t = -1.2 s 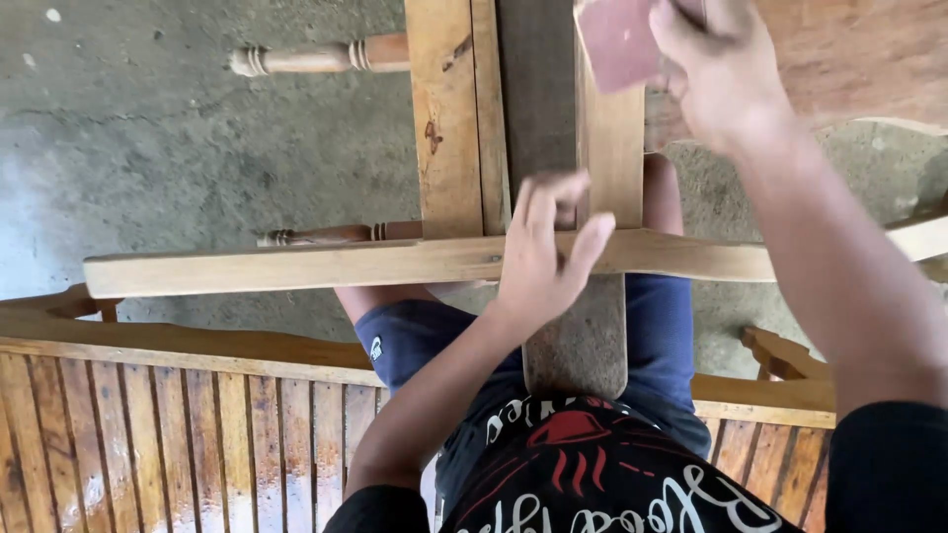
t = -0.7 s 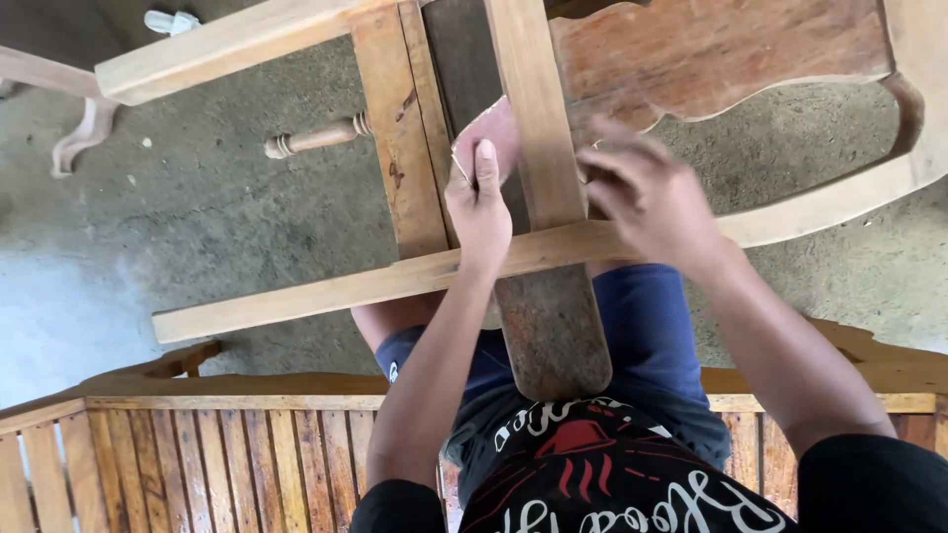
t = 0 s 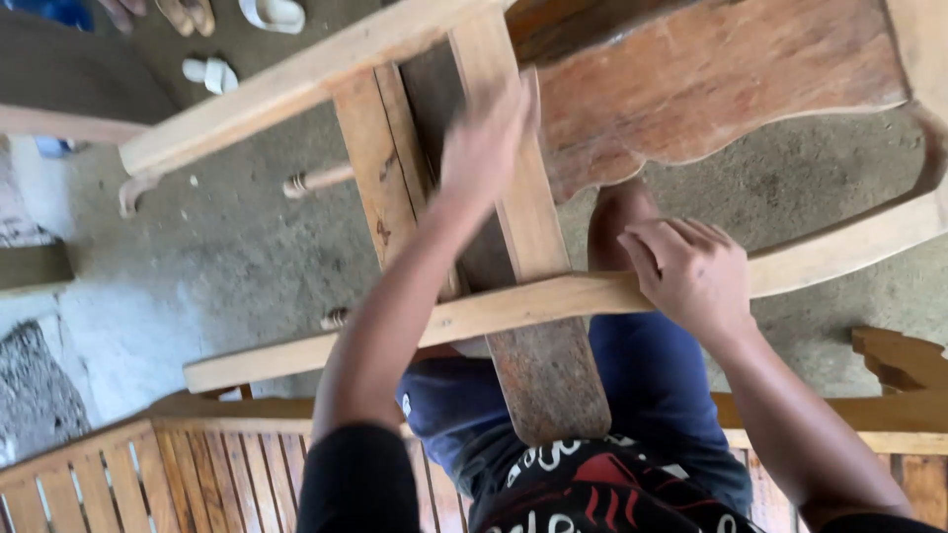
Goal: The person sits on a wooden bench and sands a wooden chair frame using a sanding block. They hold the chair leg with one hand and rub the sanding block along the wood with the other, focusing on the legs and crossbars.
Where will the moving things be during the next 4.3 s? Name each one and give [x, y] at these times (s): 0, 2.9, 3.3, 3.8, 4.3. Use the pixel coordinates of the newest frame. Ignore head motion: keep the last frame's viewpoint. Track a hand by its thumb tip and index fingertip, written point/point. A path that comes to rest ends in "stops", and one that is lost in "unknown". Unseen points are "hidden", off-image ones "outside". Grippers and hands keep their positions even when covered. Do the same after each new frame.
reddish sanding block: [518, 101] [458, 66] [509, 91] [502, 77] hidden
left hand: [495, 138]/[527, 87] [454, 84]/[471, 63] [485, 103]/[498, 60] [499, 106]/[495, 80] unknown
right hand: [631, 236]/[637, 247] [636, 251]/[659, 266] [630, 249]/[655, 263] [635, 249]/[658, 269] [635, 250]/[656, 271]

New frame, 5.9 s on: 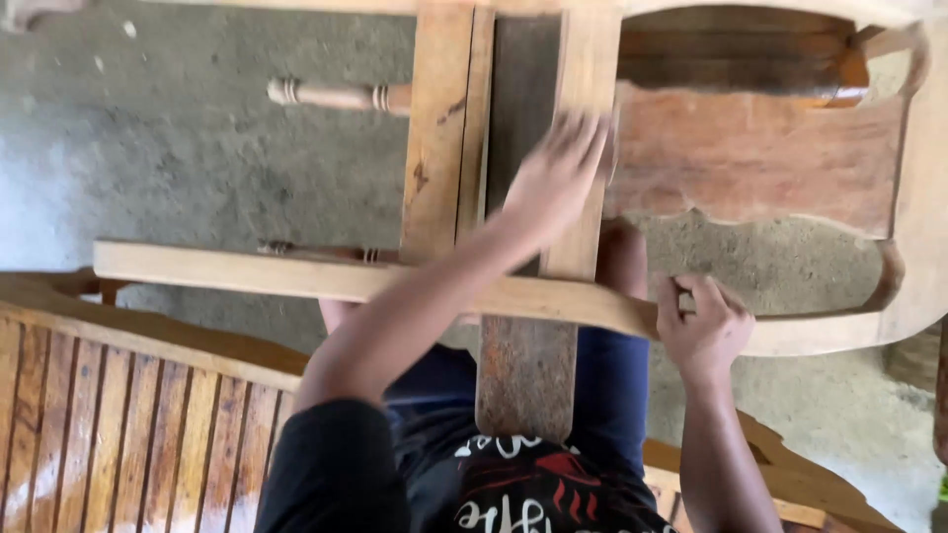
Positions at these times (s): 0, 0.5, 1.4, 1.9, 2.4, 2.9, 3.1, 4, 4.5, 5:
reddish sanding block: [595, 142] [563, 188] [586, 127] [587, 143] [580, 197] [574, 192] [585, 116] [543, 248] [519, 321] [725, 356]
left hand: [583, 142]/[606, 105] [552, 200]/[578, 163] [572, 170]/[593, 122] [586, 164]/[595, 127] [564, 215]/[591, 174] [558, 207]/[588, 165] [581, 140]/[593, 100] [606, 327]/[614, 324] [492, 303]/[497, 262] [509, 313]/[520, 264]
right hand: [669, 271]/[675, 288] [661, 263]/[674, 283] [659, 266]/[673, 287] [662, 264]/[673, 285] [661, 264]/[674, 290] [653, 265]/[668, 282] [652, 262]/[667, 284] [625, 324]/[615, 306] [562, 347]/[538, 319] [691, 373]/[692, 343]

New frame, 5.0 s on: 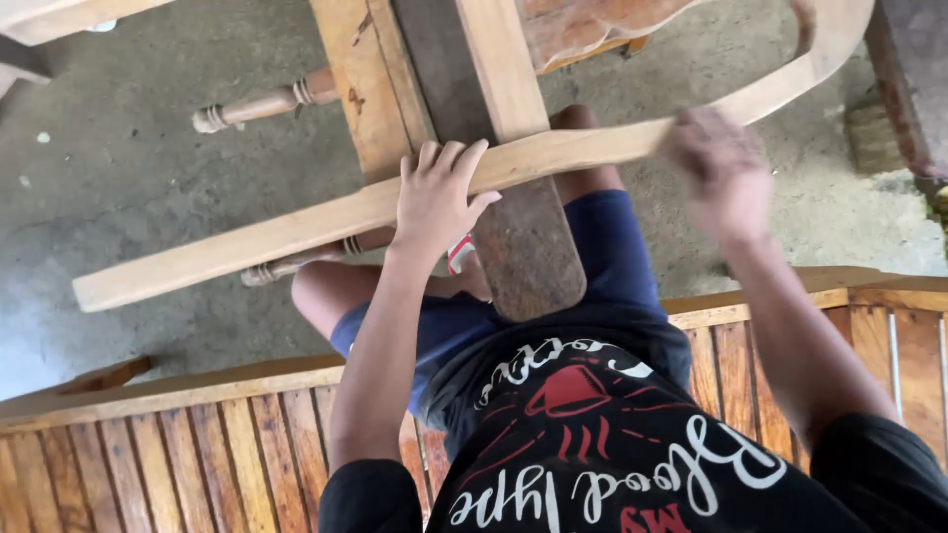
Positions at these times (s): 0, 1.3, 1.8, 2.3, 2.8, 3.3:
reddish sanding block: [696, 138] [631, 129] [724, 101] [783, 66] [788, 64] [734, 110]
left hand: [492, 200]/[482, 146] [513, 198]/[487, 150] [594, 175]/[584, 119] [619, 179]/[594, 137] [629, 173]/[593, 136] [620, 181]/[601, 132]
right hand: [675, 174]/[663, 140] [618, 139]/[612, 129] [715, 111]/[720, 90] [741, 107]/[752, 70] [768, 91]/[766, 53] [720, 145]/[698, 110]

